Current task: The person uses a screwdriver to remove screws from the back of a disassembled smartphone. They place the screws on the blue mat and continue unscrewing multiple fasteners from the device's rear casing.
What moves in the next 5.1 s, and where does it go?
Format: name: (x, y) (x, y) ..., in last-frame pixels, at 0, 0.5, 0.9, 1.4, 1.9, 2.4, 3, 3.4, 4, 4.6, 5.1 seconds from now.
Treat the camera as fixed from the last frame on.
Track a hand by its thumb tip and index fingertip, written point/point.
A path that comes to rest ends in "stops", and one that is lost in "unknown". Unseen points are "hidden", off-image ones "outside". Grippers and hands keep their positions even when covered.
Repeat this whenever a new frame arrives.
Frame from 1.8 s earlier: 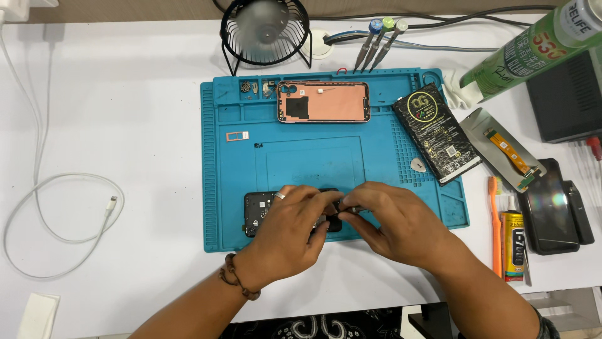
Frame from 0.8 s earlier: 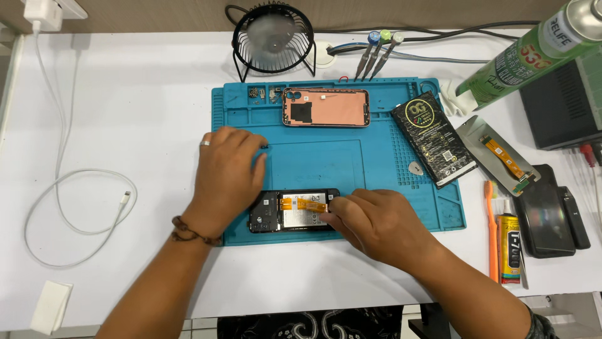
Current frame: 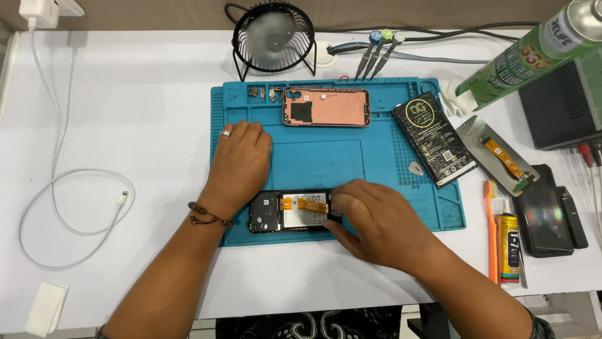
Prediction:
gray precision screwdriver: hidden hidden hidden hidden hidden hidden (393, 182) (385, 184) (373, 198) (354, 218) hidden
left hand: (265, 145)/(264, 146) (265, 148)/(263, 149) (258, 147)/(260, 150) (262, 149)/(261, 151) (266, 153)/(267, 152) (267, 147)/(266, 151) (324, 199)/(319, 162) (327, 200)/(320, 169) (333, 209)/(331, 181) (329, 229)/(349, 204) (330, 231)/(353, 205)
right hand: (323, 215)/(332, 207) (329, 211)/(333, 206) (326, 213)/(324, 209) (330, 217)/(328, 208) (331, 210)/(329, 200) (331, 214)/(325, 200) (374, 190)/(411, 162) (365, 193)/(395, 167) (361, 202)/(377, 189) (354, 222)/(353, 215) (340, 228)/(365, 235)

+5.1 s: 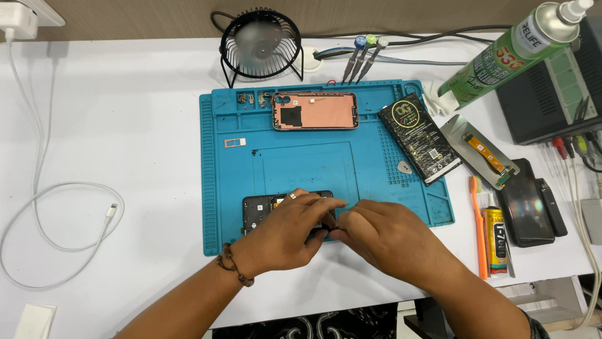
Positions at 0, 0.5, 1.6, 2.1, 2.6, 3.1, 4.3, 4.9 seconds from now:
left hand: (324, 233)/(345, 206) (320, 234)/(343, 209) (319, 233)/(343, 207) (319, 234)/(340, 208) (322, 235)/(342, 211) (323, 235)/(344, 209) (314, 222)/(336, 197) (257, 159)/(259, 155)
right hand: (334, 230)/(359, 235) (333, 233)/(354, 238) (330, 233)/(356, 237) (351, 234)/(345, 238) (334, 236)/(344, 229) (335, 233)/(359, 248) (327, 247)/(341, 232) (333, 235)/(348, 233)

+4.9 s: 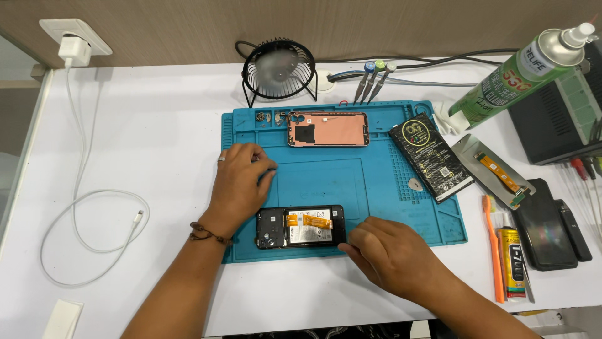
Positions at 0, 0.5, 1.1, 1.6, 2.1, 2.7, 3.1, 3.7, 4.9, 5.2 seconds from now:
gray precision screwdriver: hidden hidden (368, 234) (382, 217) (380, 220) (363, 227) (348, 235) hidden hidden hidden
left hand: (272, 172)/(274, 168) (270, 164)/(274, 170) (323, 216)/(324, 197) (324, 219)/(321, 201) (325, 218)/(319, 202) (335, 231)/(338, 217) (328, 247)/(347, 222) (322, 246)/(344, 224) (269, 212)/(289, 183) (269, 202)/(284, 181)
right hand: (341, 245)/(356, 243) (347, 245)/(348, 240) (351, 243)/(355, 230) (369, 226)/(405, 215) (369, 230)/(404, 220) (355, 237)/(372, 222) (349, 243)/(356, 234) (327, 258)/(337, 240) (330, 244)/(346, 244) (332, 247)/(340, 243)

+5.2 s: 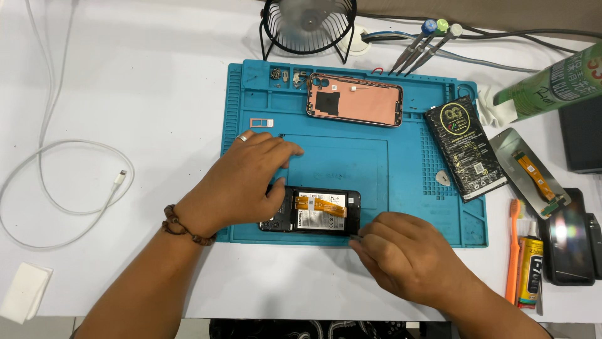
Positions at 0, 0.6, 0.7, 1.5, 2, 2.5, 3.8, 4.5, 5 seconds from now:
gray precision screwdriver: hidden hidden hidden (364, 238) hidden hidden hidden (389, 224) (415, 200)
left hand: (279, 181)/(299, 157) (281, 179)/(296, 158) (290, 182)/(300, 158) (318, 206)/(316, 163) (308, 203)/(315, 161) (309, 204)/(317, 163) (261, 133)/(266, 124) (284, 137)/(283, 136) (282, 134)/(283, 137)
right hand: (352, 245)/(366, 244) (359, 242)/(367, 243) (352, 242)/(370, 240) (365, 244)/(364, 233) (365, 240)/(365, 231) (362, 237)/(365, 231) (367, 239)/(366, 235) (370, 233)/(386, 212) (400, 200)/(432, 176)

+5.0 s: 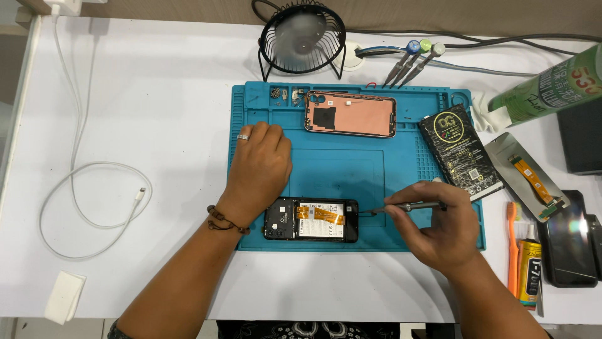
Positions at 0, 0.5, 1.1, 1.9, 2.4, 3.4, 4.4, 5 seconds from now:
gray precision screwdriver: (403, 207) (403, 190) (358, 191) (343, 199) (336, 199) (342, 199) (295, 194) hidden
left hand: (282, 147)/(282, 151) (274, 159)/(276, 157) (300, 205)/(297, 173) (298, 200)/(292, 178) (292, 192)/(283, 173) (292, 202)/(286, 183) (274, 207)/(293, 181) (267, 191)/(283, 173)
right hand: (390, 207)/(417, 185) (392, 189)/(419, 167) (351, 194)/(380, 175) (338, 205)/(361, 198) (332, 205)/(363, 209) (333, 205)/(368, 206) (300, 195)/(299, 190) (285, 199)/(288, 198)

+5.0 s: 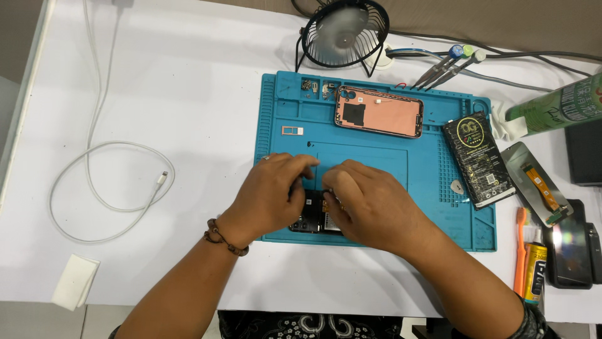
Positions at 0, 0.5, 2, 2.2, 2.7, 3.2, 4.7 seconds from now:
gray precision screwdriver: hidden hidden hidden hidden (333, 185) (372, 156) (323, 185)
left hand: (299, 183)/(316, 166) (304, 157)/(306, 149) (310, 166)/(313, 149) (310, 166)/(309, 144) (310, 167)/(306, 144) (315, 172)/(310, 151) (298, 190)/(317, 178)
right hand: (323, 192)/(329, 190) (320, 196)/(334, 193) (324, 189)/(324, 185) (322, 192)/(323, 177) (326, 187)/(328, 176) (360, 161)/(389, 145) (324, 189)/(327, 182)

